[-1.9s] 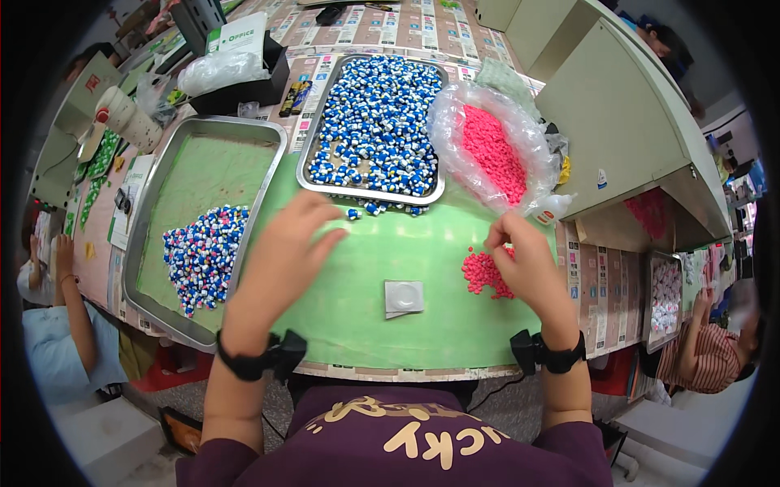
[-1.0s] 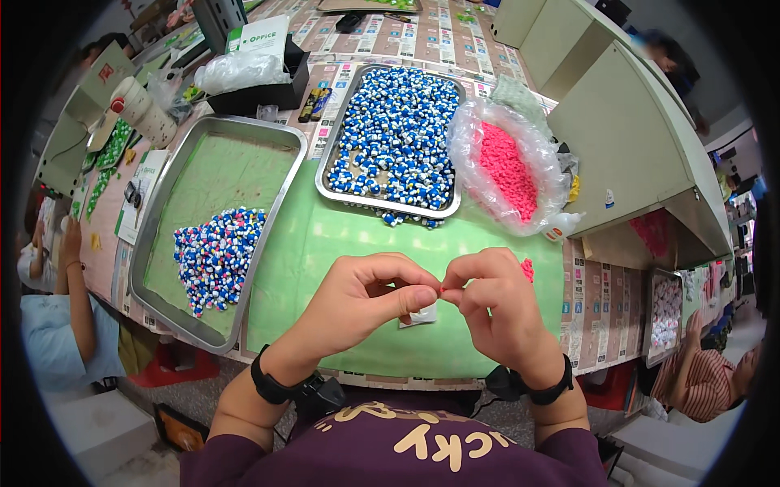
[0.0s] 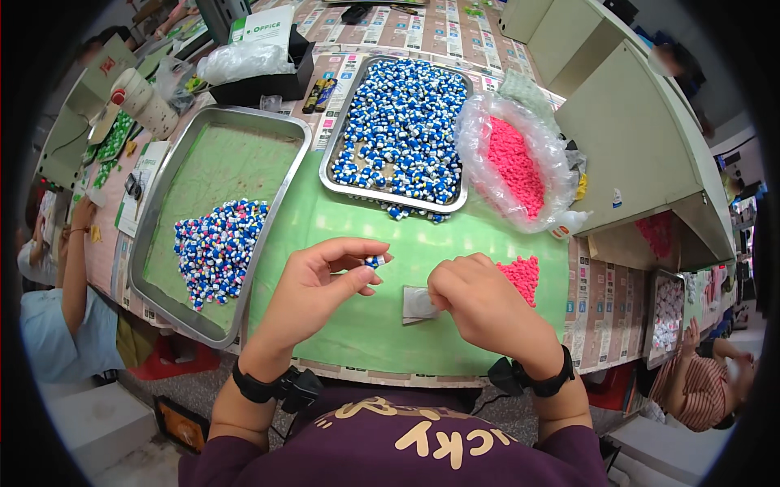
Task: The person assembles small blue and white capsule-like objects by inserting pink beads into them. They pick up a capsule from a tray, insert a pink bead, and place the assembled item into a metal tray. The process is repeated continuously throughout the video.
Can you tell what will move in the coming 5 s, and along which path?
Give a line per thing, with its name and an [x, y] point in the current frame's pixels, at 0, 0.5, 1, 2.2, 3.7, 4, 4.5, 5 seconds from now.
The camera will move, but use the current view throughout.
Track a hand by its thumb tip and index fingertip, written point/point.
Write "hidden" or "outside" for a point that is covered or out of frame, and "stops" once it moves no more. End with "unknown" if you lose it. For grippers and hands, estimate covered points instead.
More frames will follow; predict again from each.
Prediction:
blue and white capsule figure: [375, 262] [427, 248] [438, 258] hidden hidden hidden hidden hidden
blue and white capsule figure: [397, 212] [397, 212] [397, 212] hidden hidden hidden [398, 275] [388, 259]
small pink bead: [443, 285] [446, 260] [444, 263] hidden hidden hidden hidden hidden
left hand: [371, 271]/[386, 250] [417, 263]/[419, 237] [435, 277]/[435, 258] [386, 230]/[395, 219] [445, 282]/[451, 286] [443, 285]/[449, 289] [399, 286]/[411, 272] [383, 272]/[389, 246]
right hand: [452, 300]/[444, 299] [455, 265]/[483, 272] [444, 266]/[474, 269] [492, 256]/[495, 257] [460, 287]/[471, 289] [459, 292]/[480, 288] [461, 293]/[458, 290] [456, 295]/[445, 292]

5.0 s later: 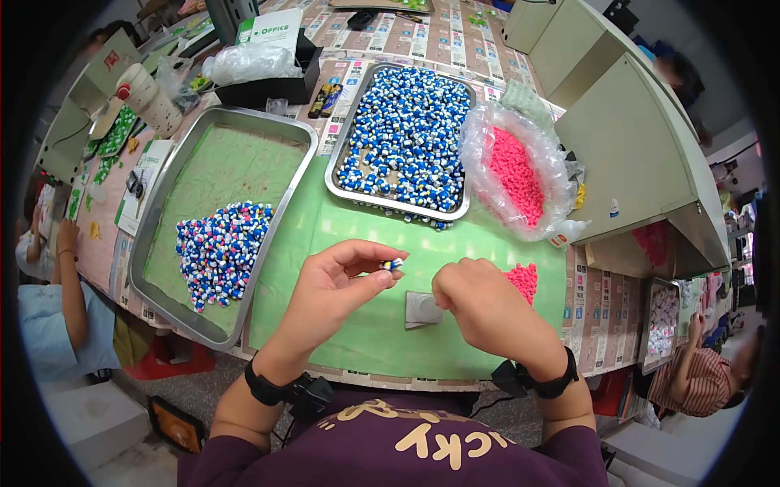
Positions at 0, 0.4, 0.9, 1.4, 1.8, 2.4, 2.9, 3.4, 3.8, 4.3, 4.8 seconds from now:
blue and white capsule figure: [392, 264] [435, 260] [438, 262] [210, 239] hidden hidden hidden hidden hidden hidden hidden
cluster of blue and white capsule figures: [429, 223] [429, 223] [429, 223] [429, 223] [429, 223] [429, 223] [409, 222] [404, 243] [399, 234] [398, 242] [416, 246]
left hand: [388, 276]/[394, 251] [422, 271]/[423, 252] [435, 280]/[434, 258] [216, 241]/[207, 235] [273, 220]/[266, 200] [363, 247]/[341, 239] [400, 272]/[372, 258] [384, 277]/[359, 264] [400, 274]/[369, 256] [397, 290]/[366, 269] [387, 242]/[398, 230]
right hand: [458, 300]/[448, 297] [455, 269]/[477, 269] [447, 272]/[472, 276] [513, 266]/[520, 265] [487, 278]/[489, 278] [446, 273]/[452, 252] [422, 270]/[436, 261] [428, 269]/[443, 267] [409, 264]/[422, 263] [413, 263]/[421, 265] [492, 261]/[494, 255]

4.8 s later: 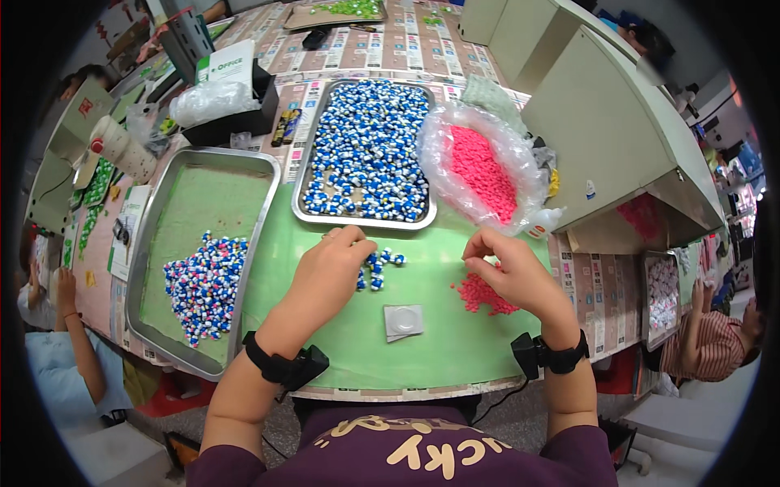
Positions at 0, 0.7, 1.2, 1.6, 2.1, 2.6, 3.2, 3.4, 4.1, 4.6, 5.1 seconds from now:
blue and white capsule figure: hidden [356, 253] hidden hidden hidden [358, 281] [410, 272] [413, 273] [409, 290] [172, 281] hidden
small pink bead: hidden hidden [396, 307] [411, 303] [427, 298] [425, 294] [422, 287] [420, 282] [411, 296] hidden hidden
left hand: [362, 259]/[371, 245] [359, 275]/[365, 265] [386, 297]/[401, 294] [393, 288]/[401, 292] [374, 278]/[387, 265] [352, 289]/[362, 265] [396, 274]/[408, 262] [399, 276]/[409, 263] [404, 306]/[400, 283] [171, 284]/[169, 284] [327, 300]/[324, 278]
right hand: [469, 263]/[471, 257] [455, 288]/[451, 284] [410, 312]/[406, 308] [413, 319]/[414, 313] [443, 304]/[443, 302] [435, 316]/[429, 314] [430, 289]/[453, 296] [428, 285]/[448, 294] [420, 295]/[449, 285] [476, 291]/[477, 289] [468, 286]/[464, 283]

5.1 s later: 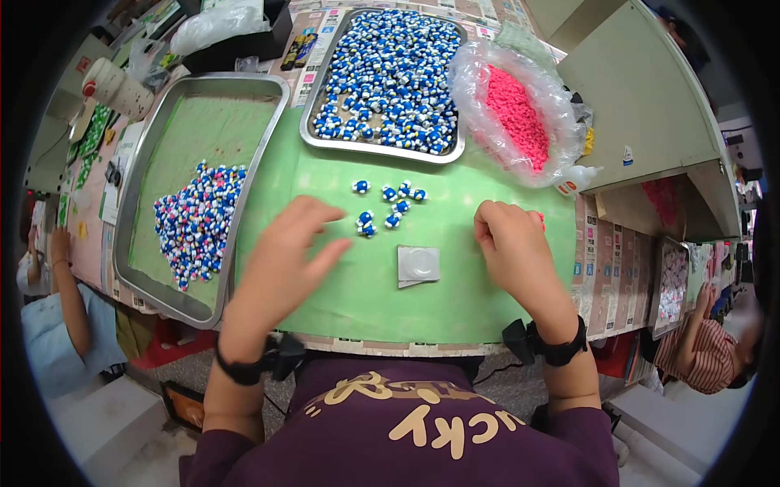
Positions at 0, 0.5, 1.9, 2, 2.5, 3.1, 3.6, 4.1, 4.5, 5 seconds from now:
blue and white capsule figure: [364, 218] [360, 227] hidden hidden [376, 230] [411, 230] [417, 232] [418, 237] [164, 228] hidden
blue and white capsule figure: [368, 229] [348, 227] [361, 220] stops
small pink bead: hidden hidden [433, 262] [431, 263] [432, 255] [435, 243] [423, 236] [417, 246] hidden hidden
left hand: [330, 239]/[328, 214] [359, 242]/[358, 218] [417, 261]/[422, 250] [414, 261]/[421, 248] [375, 239]/[385, 210] [404, 246]/[405, 212] [414, 244]/[414, 220] [402, 254]/[405, 234] [162, 237]/[156, 230] [210, 223]/[210, 216]
right hand: [487, 234]/[485, 231] [553, 125]/[562, 122] [448, 262]/[460, 260] [451, 264]/[459, 261] [456, 258]/[448, 257] [446, 240]/[473, 249] [429, 244]/[452, 249] [450, 243]/[488, 236] [499, 245]/[500, 242] [484, 248]/[484, 246]

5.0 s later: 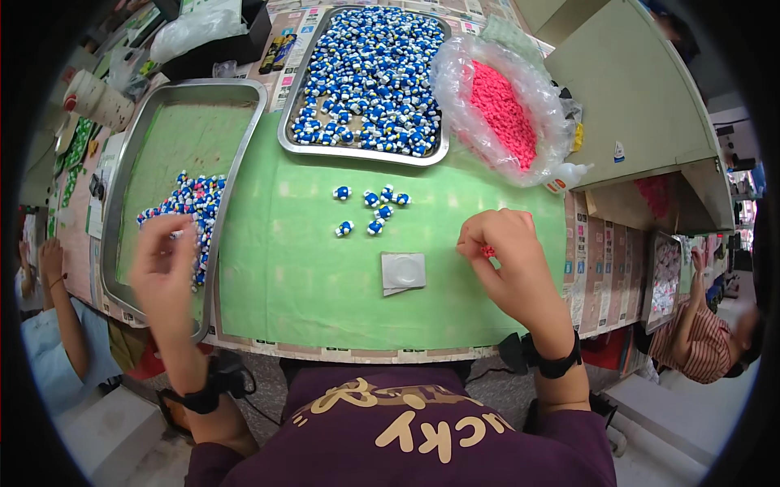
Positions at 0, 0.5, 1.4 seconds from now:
small pink bead: [459, 247] [432, 287] hidden
left hand: [192, 235]/[191, 228] [418, 291]/[424, 287] [353, 250]/[351, 223]
right hand: [473, 252]/[473, 251] [442, 288]/[466, 294] [444, 270]/[442, 270]

